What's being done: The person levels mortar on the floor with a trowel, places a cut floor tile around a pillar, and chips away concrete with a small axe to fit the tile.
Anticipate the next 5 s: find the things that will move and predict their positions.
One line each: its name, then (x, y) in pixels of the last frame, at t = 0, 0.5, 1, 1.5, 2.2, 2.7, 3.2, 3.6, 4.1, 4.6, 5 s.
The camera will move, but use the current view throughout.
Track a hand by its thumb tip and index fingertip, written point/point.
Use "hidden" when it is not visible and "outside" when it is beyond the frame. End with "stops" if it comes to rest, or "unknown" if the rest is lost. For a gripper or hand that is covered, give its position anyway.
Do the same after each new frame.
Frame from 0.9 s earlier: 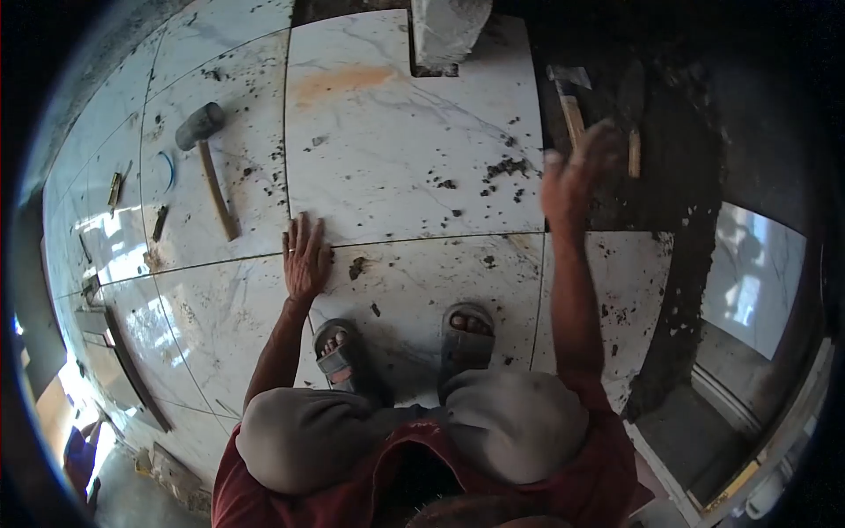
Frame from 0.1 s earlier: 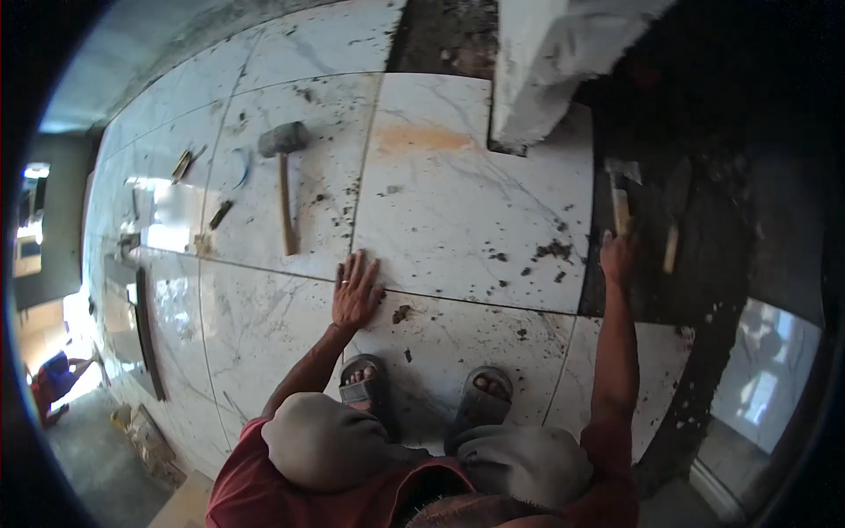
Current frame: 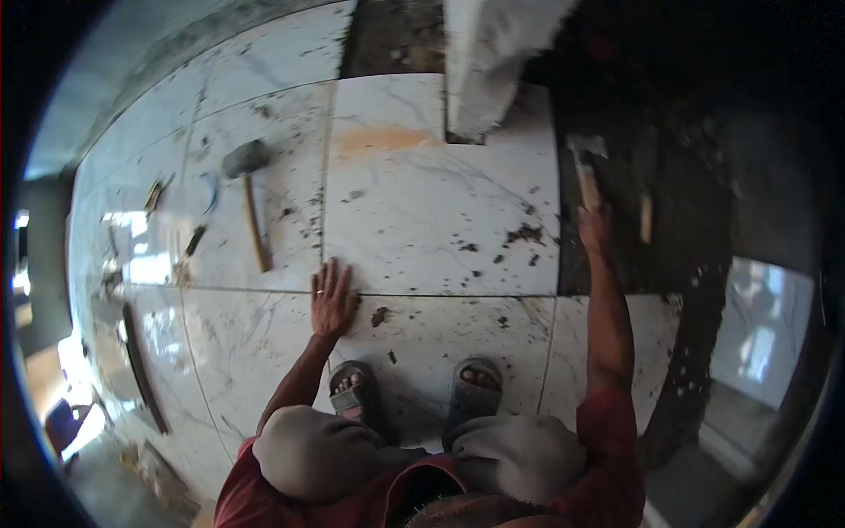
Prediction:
small wooden-handled axe: (588, 177) (624, 335) (615, 377) stops
notched white marble tile with orange stain: (442, 191) (442, 191) (442, 191) (439, 189) (437, 189) (444, 250) (445, 300) (438, 301) (509, 302) (516, 309) (504, 307)
left hand: (356, 294)/(347, 267) (356, 291)/(349, 267) (357, 282)/(349, 247) (356, 285)/(336, 255) (327, 252)/(323, 248) (329, 329)/(331, 327) (325, 377)/(328, 379) (324, 364)/(333, 377) (385, 322)/(387, 335) (413, 302)/(410, 317) (401, 309)/(393, 312)
right hand: (581, 209)/(595, 200) (602, 363)/(621, 358) (588, 330)/(602, 318) (549, 256)/(562, 256) (559, 249)/(558, 254) (565, 318)/(564, 315) (562, 378)/(561, 377) (571, 349)/(562, 354) (583, 400)/(591, 392) (590, 406)/(581, 408) (640, 227)/(650, 220)

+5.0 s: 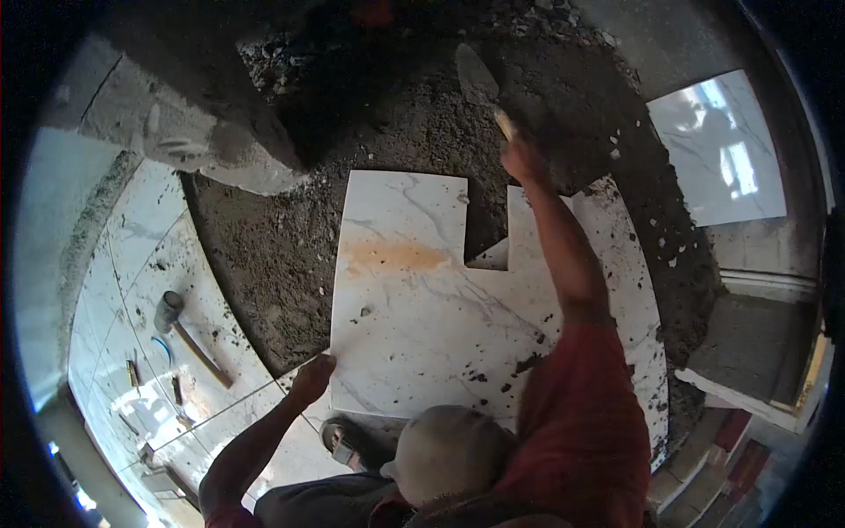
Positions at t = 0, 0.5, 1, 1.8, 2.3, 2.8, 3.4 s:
wooden-handled mortar trowel: (487, 95) (596, 117) (580, 134) (431, 206) (270, 232) (602, 149) (584, 120)
left hand: (330, 361)/(329, 366) (287, 392)/(292, 392) (289, 397)/(295, 396) (265, 364)/(232, 327) (265, 365)/(232, 325) unknown
right hand: (504, 146)/(513, 132) (583, 142)/(593, 132) (576, 154)/(582, 138) (468, 239)/(460, 213) (296, 252)/(296, 233) (591, 179)/(599, 178) (578, 160)/(584, 140)

